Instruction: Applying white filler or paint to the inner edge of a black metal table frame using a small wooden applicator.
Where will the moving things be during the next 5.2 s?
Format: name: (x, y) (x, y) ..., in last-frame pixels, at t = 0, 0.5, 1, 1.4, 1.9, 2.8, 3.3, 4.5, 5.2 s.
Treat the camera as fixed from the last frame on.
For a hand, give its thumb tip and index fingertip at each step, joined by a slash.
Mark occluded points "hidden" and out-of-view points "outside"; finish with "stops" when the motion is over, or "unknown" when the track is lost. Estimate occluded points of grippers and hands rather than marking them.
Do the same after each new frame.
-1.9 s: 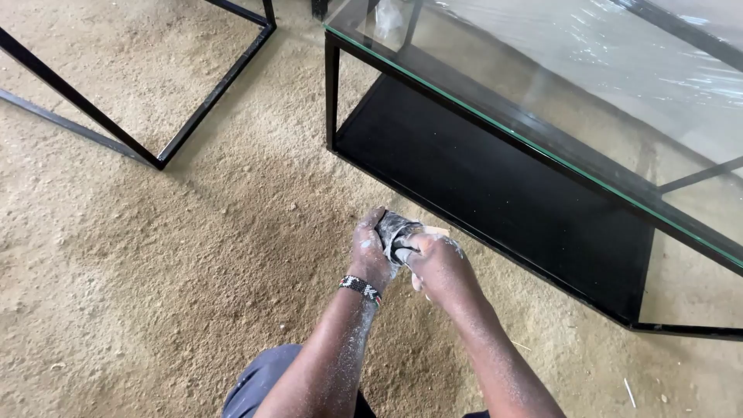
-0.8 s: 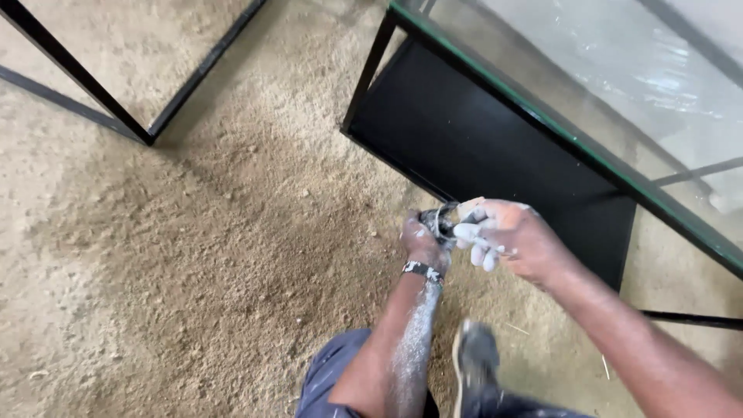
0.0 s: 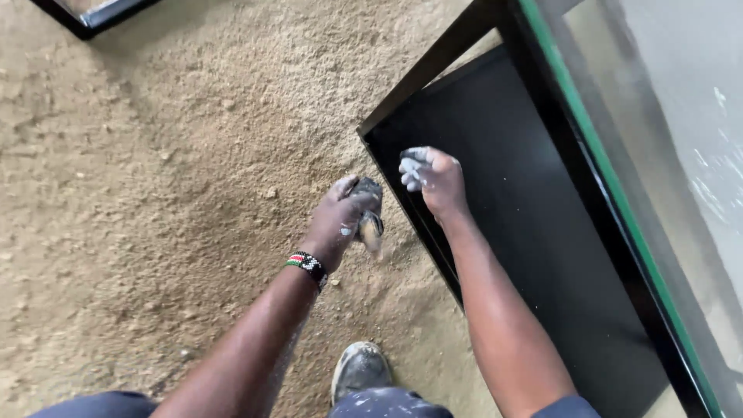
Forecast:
small paint-stained cup with wooden stick: (367, 203) (368, 207) (382, 223) (382, 227) (380, 224) (378, 222) (371, 215) (377, 221) (378, 221)
small dark applicator pad: (407, 154) (404, 139) (396, 155) (410, 164) (400, 153) (405, 163) (393, 157) (414, 200) (403, 173)
left hand: (375, 203)/(361, 181) (370, 195)/(357, 189) (380, 210)/(371, 208) (373, 215)/(366, 214) (376, 214)/(369, 213) (376, 213)/(378, 213) (380, 206)/(363, 203) (378, 215)/(365, 213) (379, 216)/(367, 214)
right hand: (402, 160)/(406, 154) (394, 147)/(394, 141) (399, 168)/(396, 165) (402, 172)/(404, 166) (394, 161)/(395, 154) (409, 164)/(408, 165) (396, 166)/(391, 156) (408, 205)/(408, 204) (404, 178)/(400, 169)

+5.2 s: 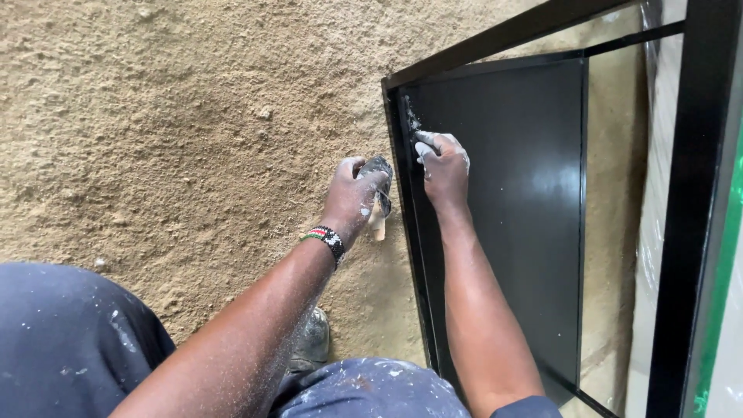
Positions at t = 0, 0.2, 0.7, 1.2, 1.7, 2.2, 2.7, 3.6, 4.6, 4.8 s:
small paint-stained cup with wooden stick: (377, 179) (378, 181) (378, 180) (381, 187) (382, 186) (379, 177) (380, 177) (382, 200) (379, 203) (379, 205)
small dark applicator pad: (419, 139) (418, 139) (413, 145) (409, 198) (422, 173) (421, 122) (414, 119) (425, 202) (409, 187) (410, 192)
left hand: (387, 177)/(366, 163) (389, 177)/(368, 162) (391, 179)/(367, 164) (395, 182)/(370, 166) (400, 186)/(376, 169) (397, 175)/(373, 159) (389, 174)/(368, 160) (398, 199)/(378, 186) (393, 202)/(372, 187) (393, 204)/(373, 189)
right hand: (418, 146)/(419, 134) (412, 145)/(415, 136) (404, 154)/(403, 145) (407, 197)/(406, 195) (420, 179)/(424, 172) (412, 133)/(415, 122) (409, 129)/(406, 119) (418, 207)/(423, 200) (403, 187)/(406, 184) (404, 197)/(402, 190)

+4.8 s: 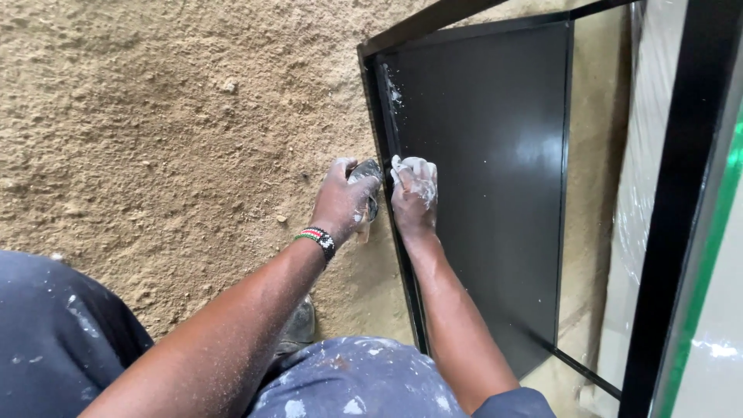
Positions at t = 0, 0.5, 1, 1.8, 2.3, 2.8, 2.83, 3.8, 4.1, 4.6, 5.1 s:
small dark applicator pad: (398, 166) (401, 209) (401, 162) (402, 226) (405, 199) (400, 187) (402, 188) (405, 183) (400, 185) (410, 216) hidden
left hand: (382, 182)/(360, 165) (385, 186)/(362, 167) (385, 185)/(364, 167) (387, 192)/(364, 170) (380, 192)/(360, 171) (381, 190)/(359, 171) (380, 190)/(359, 172) (378, 190)/(358, 173) (380, 190)/(359, 172) (361, 172)/(365, 168) (356, 159)/(360, 160)
right hand: (392, 171)/(391, 164) (403, 209)/(401, 205) (398, 164)/(399, 158) (405, 227)/(401, 222) (400, 202)/(403, 196) (397, 192)/(398, 186) (397, 191)/(398, 186) (404, 194)/(404, 182) (399, 192)/(396, 187) (398, 226)/(399, 217) (377, 228)/(377, 241)

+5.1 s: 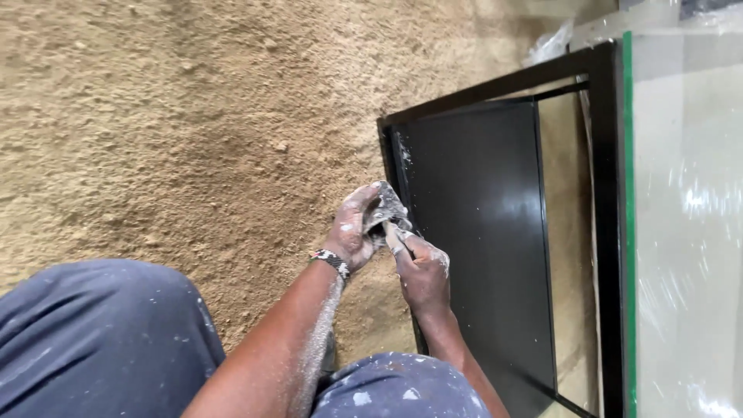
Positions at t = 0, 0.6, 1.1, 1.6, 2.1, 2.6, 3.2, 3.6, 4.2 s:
small paint-stained cup with wooden stick: (384, 211) (357, 229) (363, 228) (370, 238) stops
small dark applicator pad: hidden hidden hidden (410, 231) (401, 222) (404, 256) (412, 244) (409, 232) (406, 229)
left hand: (377, 191)/(380, 192) (364, 211)/(335, 212) (366, 202)/(344, 207) (384, 228)/(360, 214) (388, 241)/(370, 222) (386, 244)/(370, 225) (389, 243)/(375, 223) stops
right hand: (393, 248)/(393, 259) (374, 253)/(373, 266) (400, 265)/(397, 270) (410, 237)/(410, 231) (397, 225)/(395, 219) (402, 260)/(400, 254) (405, 248)/(410, 242) (401, 236)/(405, 230) (404, 238)/(402, 230)

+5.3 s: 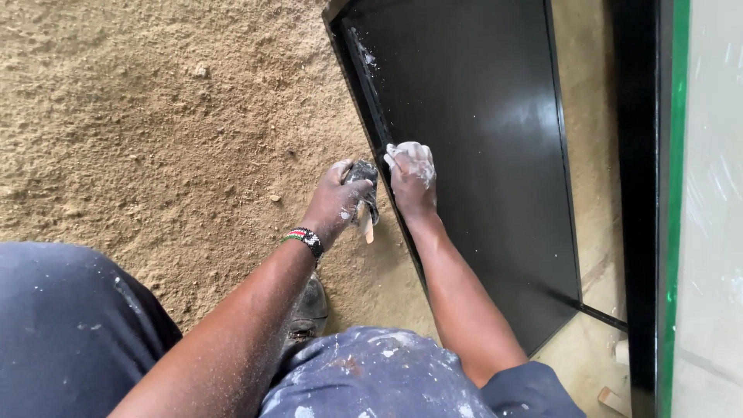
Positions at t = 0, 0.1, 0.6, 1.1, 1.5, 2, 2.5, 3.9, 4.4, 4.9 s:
small paint-stained cup with wooden stick: (362, 188) (361, 186) (357, 184) (362, 193) (363, 201) (363, 198) (363, 199) (365, 206) (337, 187) (311, 295)
small dark applicator pad: (390, 154) (390, 160) (410, 214) (406, 184) (397, 191) (413, 209) (393, 186) (415, 238) hidden hidden
left hand: (373, 192)/(360, 166) (373, 190)/(359, 165) (369, 189)/(358, 166) (378, 195)/(363, 173) (382, 199)/(365, 178) (382, 198)/(366, 176) (377, 201)/(365, 181) (370, 200)/(358, 177) (325, 187)/(332, 171) (256, 251)/(237, 269)
right hand: (385, 157)/(387, 152) (386, 164)/(386, 158) (410, 215)/(409, 210) (402, 190)/(404, 184) (398, 199)/(392, 191) (409, 211)/(410, 206) (393, 188)/(391, 184) (417, 240)/(413, 233) (356, 228)/(366, 224) (321, 374)/(322, 376)

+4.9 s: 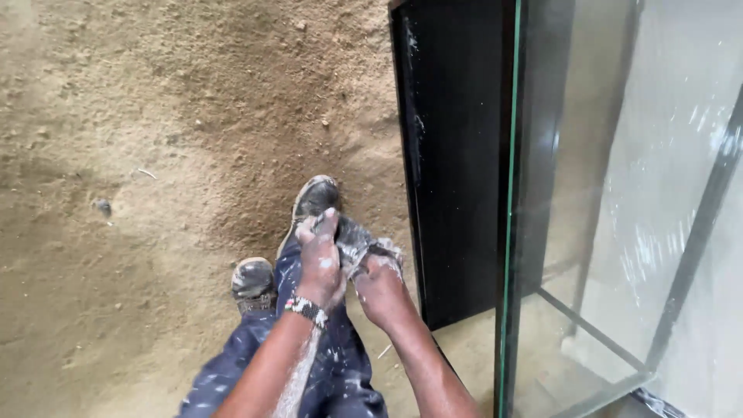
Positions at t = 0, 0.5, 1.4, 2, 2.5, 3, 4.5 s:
small paint-stained cup with wooden stick: (353, 242) (345, 282) (379, 180) (393, 121) stops
small dark applicator pad: hidden hidden (428, 187) (429, 88) (416, 89) (424, 118) (425, 120)
left hand: (326, 208)/(312, 217) (313, 265)/(329, 265) (385, 178)/(367, 161) (408, 119)/(386, 107) (402, 122)/(382, 111) (392, 118)/(375, 109) (389, 118)/(374, 112)
right hand: (350, 277)/(351, 282) (373, 317)/(373, 299) (432, 185)/(431, 182) (421, 92)/(424, 83) (409, 93)/(412, 85) (420, 120)/(422, 115) (418, 121)/(423, 118)

